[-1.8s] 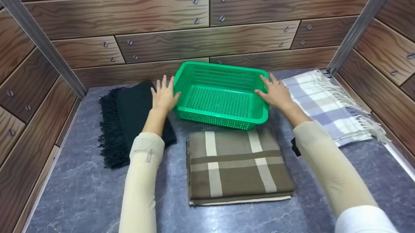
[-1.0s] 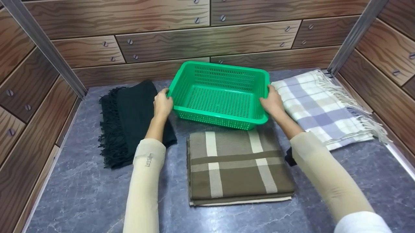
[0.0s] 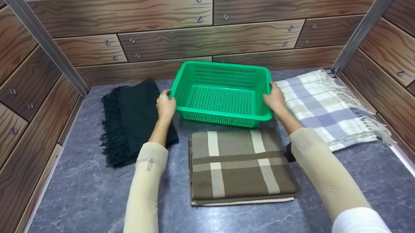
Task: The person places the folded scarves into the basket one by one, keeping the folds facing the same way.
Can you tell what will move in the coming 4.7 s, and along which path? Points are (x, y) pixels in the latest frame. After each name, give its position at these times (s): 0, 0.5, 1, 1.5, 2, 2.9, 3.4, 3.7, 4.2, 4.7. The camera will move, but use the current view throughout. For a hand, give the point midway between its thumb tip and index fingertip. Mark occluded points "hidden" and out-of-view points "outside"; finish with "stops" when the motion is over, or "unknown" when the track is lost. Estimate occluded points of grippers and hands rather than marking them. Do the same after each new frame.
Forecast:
left hand: (179, 97) (179, 97) (179, 98) (179, 99) (181, 101) (181, 102) (182, 103) stops

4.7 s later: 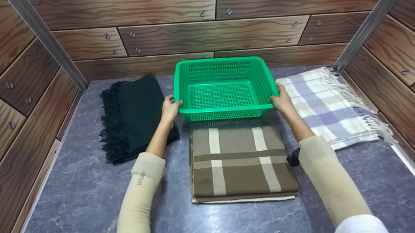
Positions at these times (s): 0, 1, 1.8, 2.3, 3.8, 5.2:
left hand: (185, 101) (185, 102) (185, 103) (185, 104) (186, 106) (178, 113)
right hand: (279, 94) (279, 94) (280, 95) (280, 96) (282, 99) (293, 104)

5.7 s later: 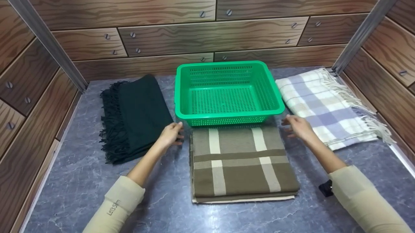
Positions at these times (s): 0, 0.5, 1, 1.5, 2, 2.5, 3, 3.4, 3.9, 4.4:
left hand: (189, 127) (197, 138) (200, 141) (202, 145) (202, 142) (204, 141) (202, 142) (204, 151) (206, 152) (208, 155)
right hand: (288, 120) (282, 129) (279, 132) (278, 132) (275, 134) (274, 135) (275, 139) (277, 145) (275, 146) (273, 148)

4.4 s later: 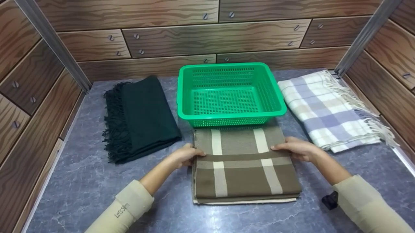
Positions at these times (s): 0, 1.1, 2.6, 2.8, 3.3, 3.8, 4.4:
left hand: (210, 155) (210, 157) (212, 154) (212, 153) (211, 154) (209, 150) (208, 145)
right hand: (275, 150) (280, 154) (280, 151) (281, 151) (282, 151) (284, 149) (285, 143)

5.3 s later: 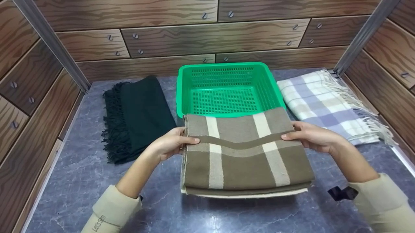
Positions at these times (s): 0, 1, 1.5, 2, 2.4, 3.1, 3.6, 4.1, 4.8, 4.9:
brown plaid folded scarf: (243, 151) (240, 140) (238, 132) (237, 128) (236, 126) (237, 124) (236, 121) (236, 113) (234, 105) (234, 104)
left hand: (206, 140) (203, 130) (201, 123) (202, 122) (200, 123) (202, 119) (202, 116) (200, 106) (198, 99) (198, 97)
right hand: (284, 137) (282, 126) (278, 120) (279, 119) (279, 117) (278, 112) (277, 110) (278, 102) (274, 93) (273, 92)

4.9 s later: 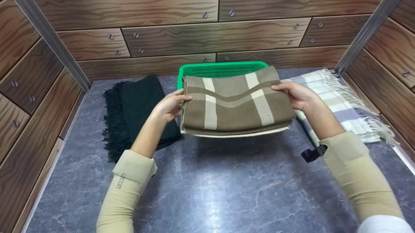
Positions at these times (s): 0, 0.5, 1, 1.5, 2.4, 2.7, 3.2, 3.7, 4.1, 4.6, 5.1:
brown plaid folded scarf: (235, 103) (233, 97) (231, 93) (231, 88) (231, 85) (230, 89) (229, 94) (229, 98) (227, 100) stops
left hand: (198, 96) (196, 91) (196, 87) (196, 83) (199, 81) (199, 85) (200, 87) (200, 92) (201, 96) (201, 96) (202, 100)
right hand: (274, 91) (270, 86) (270, 84) (269, 80) (266, 78) (266, 79) (265, 84) (264, 87) (263, 90) (264, 95) (266, 94)

